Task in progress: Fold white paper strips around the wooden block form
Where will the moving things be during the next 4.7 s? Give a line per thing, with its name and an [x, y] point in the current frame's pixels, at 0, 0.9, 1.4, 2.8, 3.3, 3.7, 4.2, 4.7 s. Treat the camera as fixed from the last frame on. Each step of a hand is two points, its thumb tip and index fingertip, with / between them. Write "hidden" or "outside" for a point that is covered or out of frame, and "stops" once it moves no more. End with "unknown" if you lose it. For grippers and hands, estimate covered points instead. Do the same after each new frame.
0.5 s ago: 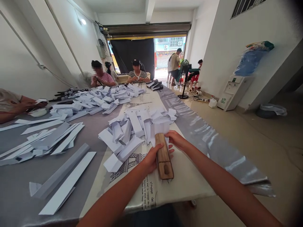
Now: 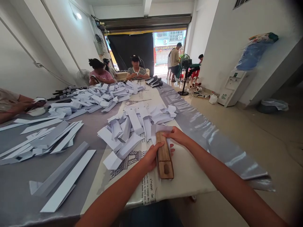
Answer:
wooden block form: [164, 155] [161, 160] [152, 158] [150, 161] [147, 160] [146, 159] [147, 158] [152, 158]
white paper strip: [164, 131] [164, 141] [159, 155] [156, 165] [153, 164] [152, 163] [153, 160] [159, 155]
left hand: [165, 142]/[169, 142] [160, 139]/[169, 144] [153, 137]/[166, 141] [162, 143]/[170, 157] [159, 142]/[167, 155] [158, 141]/[166, 154] [157, 140]/[164, 151] [157, 139]/[163, 150]
right hand: [162, 135]/[160, 134] [164, 142]/[156, 136] [164, 135]/[156, 130] [170, 147]/[163, 144] [169, 144]/[168, 146] [168, 140]/[163, 138] [165, 140]/[163, 139] [163, 135]/[168, 141]

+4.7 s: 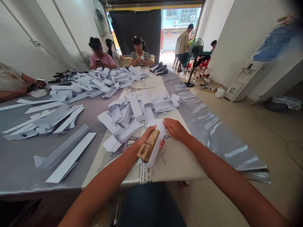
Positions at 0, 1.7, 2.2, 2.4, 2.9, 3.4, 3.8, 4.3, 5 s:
wooden block form: [150, 144] hidden [168, 134] [168, 135] [167, 138] [175, 131] [177, 132] [177, 134] [181, 132]
white paper strip: [158, 142] [164, 141] [162, 139] [162, 138] [159, 138] [174, 137] [176, 138] [176, 140] [179, 138]
left hand: [157, 126]/[162, 137] [152, 122]/[154, 125] [154, 126]/[156, 120] [152, 123]/[153, 121] [153, 125]/[155, 121] [154, 123]/[153, 118] [158, 128]/[161, 120] [157, 126]/[158, 126] [157, 126]/[161, 123]

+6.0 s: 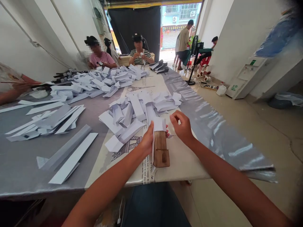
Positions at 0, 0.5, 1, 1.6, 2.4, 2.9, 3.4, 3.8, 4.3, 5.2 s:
wooden block form: [161, 146] [163, 151] [163, 151] [164, 152] [163, 146] [163, 146] [158, 143] [155, 143] [151, 149] [153, 147]
white paper strip: [159, 126] [164, 132] [165, 132] [166, 134] [162, 129] [161, 127] [159, 124] [158, 124] [161, 134] [161, 129]
left hand: [153, 121]/[167, 126] [162, 124]/[172, 134] [163, 125]/[172, 134] [165, 127]/[173, 134] [155, 123]/[167, 129] [156, 123]/[167, 128] [156, 122]/[163, 125] [157, 124]/[164, 124] [164, 130]/[167, 131] [161, 125]/[166, 129]
right hand: [170, 117]/[170, 123] [163, 120]/[158, 126] [164, 119]/[163, 126] [163, 124]/[162, 129] [163, 120]/[158, 122] [163, 119]/[159, 123] [165, 117]/[158, 122] [165, 117]/[160, 125] [166, 127]/[165, 129] [166, 130]/[163, 128]

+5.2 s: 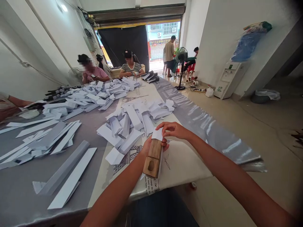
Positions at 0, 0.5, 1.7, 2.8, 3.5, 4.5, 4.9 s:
wooden block form: [154, 154] [158, 153] [158, 159] [155, 131] [176, 109] [179, 131] [177, 139]
white paper strip: [159, 136] [154, 136] [162, 140] [134, 116] [131, 114] stops
white paper strip: [74, 177] [74, 177] [74, 177] [74, 177] hidden [76, 168] [142, 148]
left hand: [158, 132]/[164, 135] [151, 132]/[161, 135] [160, 133]/[168, 139] [125, 116]/[137, 114] [129, 105]/[124, 101] [80, 168]/[77, 163] [147, 147]/[145, 146]
right hand: [163, 136]/[161, 135] [160, 135]/[155, 138] [158, 135]/[158, 137] [157, 141]/[152, 127] [174, 116]/[174, 113] [181, 131]/[178, 128] [179, 140]/[179, 131]

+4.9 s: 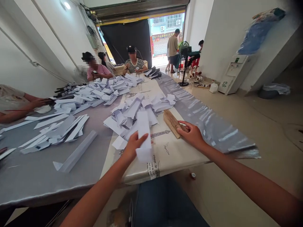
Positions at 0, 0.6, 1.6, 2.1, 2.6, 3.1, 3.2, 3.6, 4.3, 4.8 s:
wooden block form: [173, 124] [171, 123] [173, 125] [173, 125] [173, 125] [174, 127] [174, 130] [166, 127] [157, 127] [154, 126]
white paper strip: [144, 136] [152, 126] [167, 123] [161, 118] [153, 119] [151, 118] [151, 118] [153, 117] [151, 113] [151, 119]
left hand: [148, 133]/[147, 134] [152, 124]/[153, 123] [166, 135]/[167, 137] [161, 129]/[162, 131] [161, 129]/[165, 124] [161, 131]/[160, 122] [161, 130]/[160, 123] [161, 130]/[160, 126] [158, 125]/[167, 126] [156, 125]/[165, 127]
right hand: [178, 129]/[178, 122] [177, 131]/[178, 123] [172, 134]/[174, 134] [166, 139]/[167, 131] [175, 133]/[174, 131] [180, 135]/[181, 127] [180, 138]/[183, 128] [178, 133]/[169, 133] [162, 138]/[167, 126] [167, 137]/[161, 132]

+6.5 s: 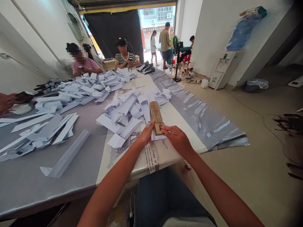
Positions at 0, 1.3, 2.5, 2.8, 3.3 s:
wooden block form: [157, 118] [160, 119] [161, 121] [160, 122] [163, 123]
left hand: [155, 120]/[163, 122] [161, 125]/[166, 126] [162, 126]/[168, 125] [158, 122]/[165, 122] [161, 123]/[169, 124]
right hand: [167, 134]/[160, 131] [166, 135]/[167, 131] [175, 130]/[174, 130] [174, 136]/[170, 128] [179, 138]/[172, 135]

